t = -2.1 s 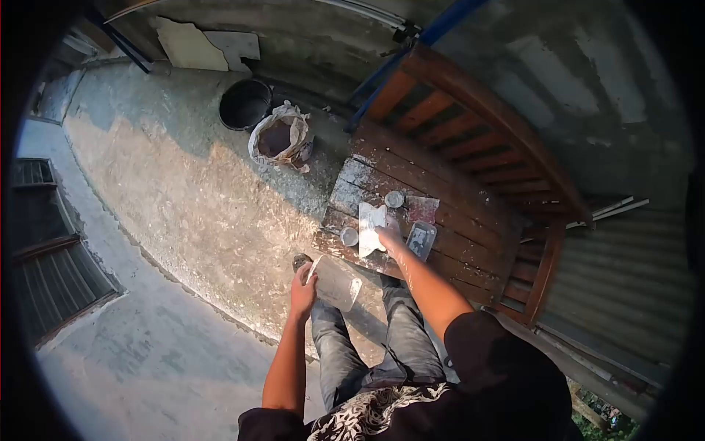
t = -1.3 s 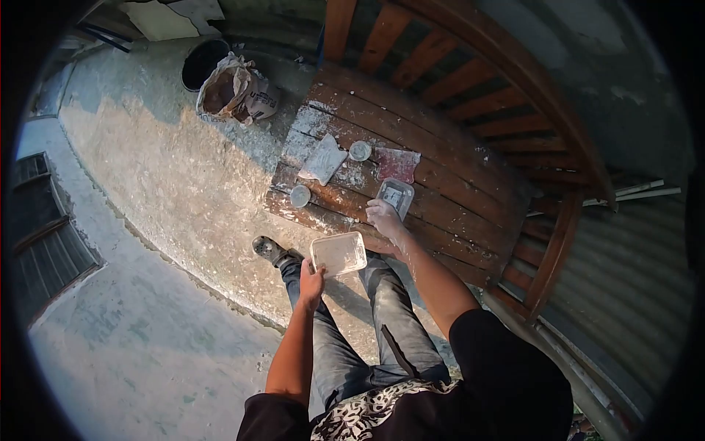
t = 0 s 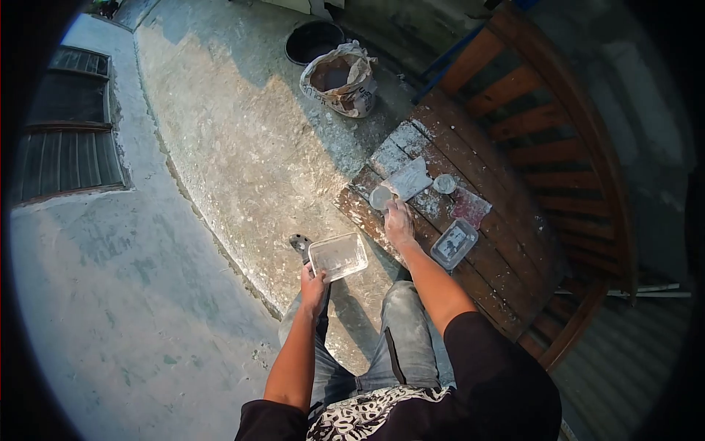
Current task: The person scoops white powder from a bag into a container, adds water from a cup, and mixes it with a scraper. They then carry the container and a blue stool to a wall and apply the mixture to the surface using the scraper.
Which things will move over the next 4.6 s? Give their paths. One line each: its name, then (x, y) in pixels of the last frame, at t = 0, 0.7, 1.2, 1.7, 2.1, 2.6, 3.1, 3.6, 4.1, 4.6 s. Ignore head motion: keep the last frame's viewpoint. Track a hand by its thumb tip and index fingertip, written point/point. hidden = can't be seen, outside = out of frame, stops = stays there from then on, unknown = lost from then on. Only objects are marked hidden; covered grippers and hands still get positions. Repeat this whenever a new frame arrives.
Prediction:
clear rectangular plastic container: (338, 257) (471, 286) (506, 350) (451, 354) (327, 303) (99, 179) (109, 138) (198, 40) (258, 32) (269, 54)
small clear plastic cup: (381, 198) (581, 324) (601, 361) (574, 393) outside hidden (104, 56) (258, 9) (307, 47) (311, 57)
left hand: (325, 271)/(319, 261) (423, 324)/(405, 280) (460, 398)/(433, 333) (390, 402)/(376, 332) (272, 350)/(274, 283) (92, 227)/(106, 193) (98, 179)/(110, 162) (179, 54)/(184, 57) (246, 38)/(246, 40) (258, 58)/(258, 60)
right hand: (386, 212)/(387, 206) (555, 345)/(604, 301) (564, 381)/(606, 357) (549, 404)/(550, 415) outside unknown

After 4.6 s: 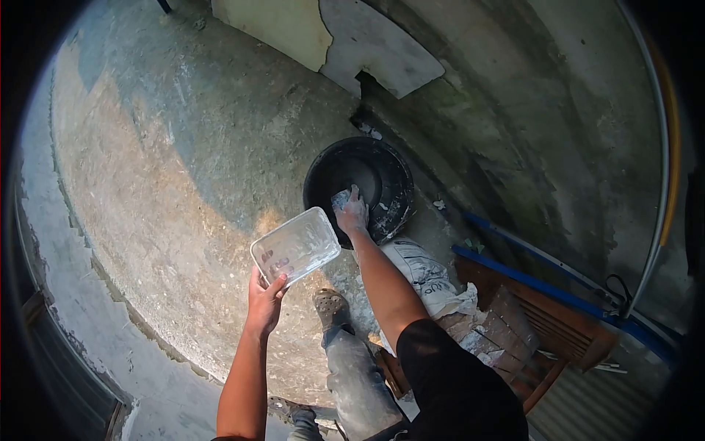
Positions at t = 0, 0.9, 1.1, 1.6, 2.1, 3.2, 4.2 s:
clear rectangular plastic container: (295, 248) hidden hidden hidden hidden (475, 420) (473, 398)
small clear plastic cup: (343, 202) hidden hidden hidden hidden (492, 378) (482, 346)

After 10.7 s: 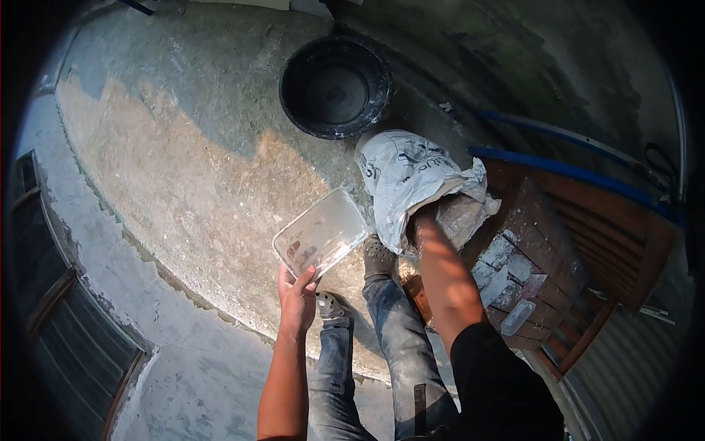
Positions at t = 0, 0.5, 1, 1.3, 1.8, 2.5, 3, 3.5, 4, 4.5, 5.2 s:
clear rectangular plastic container: (321, 234) (337, 232) (329, 252) (318, 309) hidden hidden hidden hidden hidden hidden hidden
left hand: (312, 267)/(297, 247) (328, 264)/(312, 241) (317, 292)/(301, 262) (304, 354)/(285, 311) unknown

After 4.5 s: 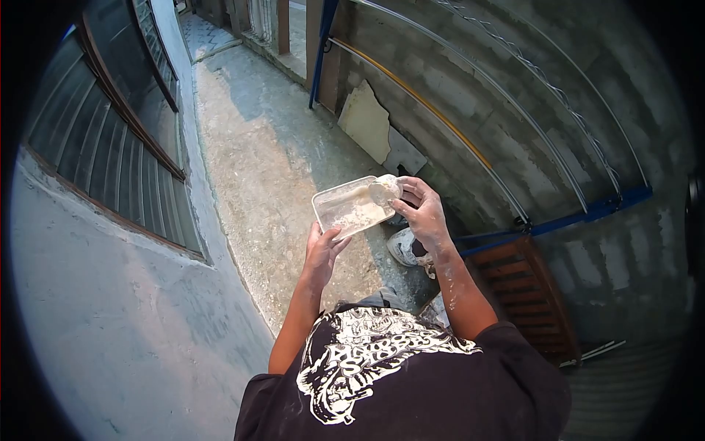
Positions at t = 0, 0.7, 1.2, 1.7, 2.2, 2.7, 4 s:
clear rectangular plastic container: (352, 208) (367, 211) (366, 214) (361, 209) (365, 214) (372, 219) (348, 220)
small powder-coated plastic cup: (386, 190) (392, 194) (384, 192) (388, 196) (400, 200) (396, 205) (362, 208)
left hand: (338, 227)/(333, 214) (351, 230)/(347, 217) (352, 232)/(348, 218) (349, 229)/(346, 216) (355, 237)/(349, 222) (357, 239)/(353, 225) (337, 242)/(331, 228)
right hand: (389, 204)/(393, 184) (400, 206)/(405, 187) (390, 207)/(395, 186) (392, 211)/(399, 191) (406, 211)/(413, 193) (404, 221)/(409, 198) (376, 221)/(381, 195)

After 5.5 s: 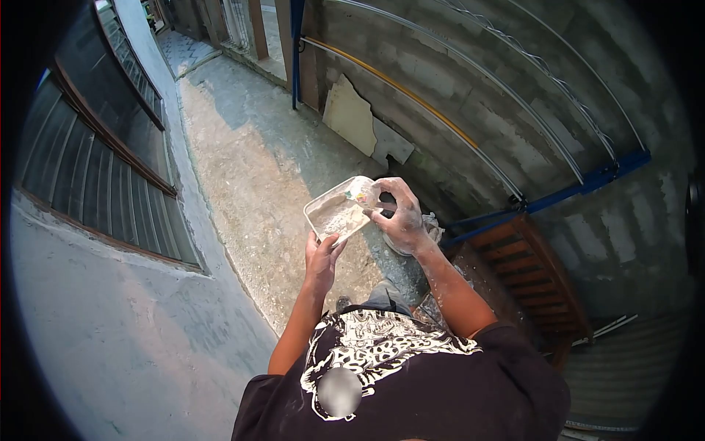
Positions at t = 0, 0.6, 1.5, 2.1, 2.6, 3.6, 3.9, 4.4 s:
clear rectangular plastic container: (340, 211) (333, 207) (355, 210) (379, 208) (387, 214) (372, 220) (378, 219) (390, 215)
small powder-coated plastic cup: (363, 193) (375, 194) (368, 201) (444, 219) (422, 236) hidden hidden hidden
left hand: (332, 234)/(323, 222) (332, 233)/(327, 222) (345, 232)/(341, 219) (371, 227)/(366, 220) (383, 224)/(377, 220) (371, 226)/(364, 226) (376, 226)/(368, 225) (386, 222)/(379, 219)
right hand: (374, 211)/(378, 184) (380, 214)/(388, 188) (374, 219)/(379, 195) (446, 226)/(454, 221) (421, 234)/(426, 235) (393, 239)/(398, 239) (395, 238)/(399, 238) (405, 235)/(409, 235)

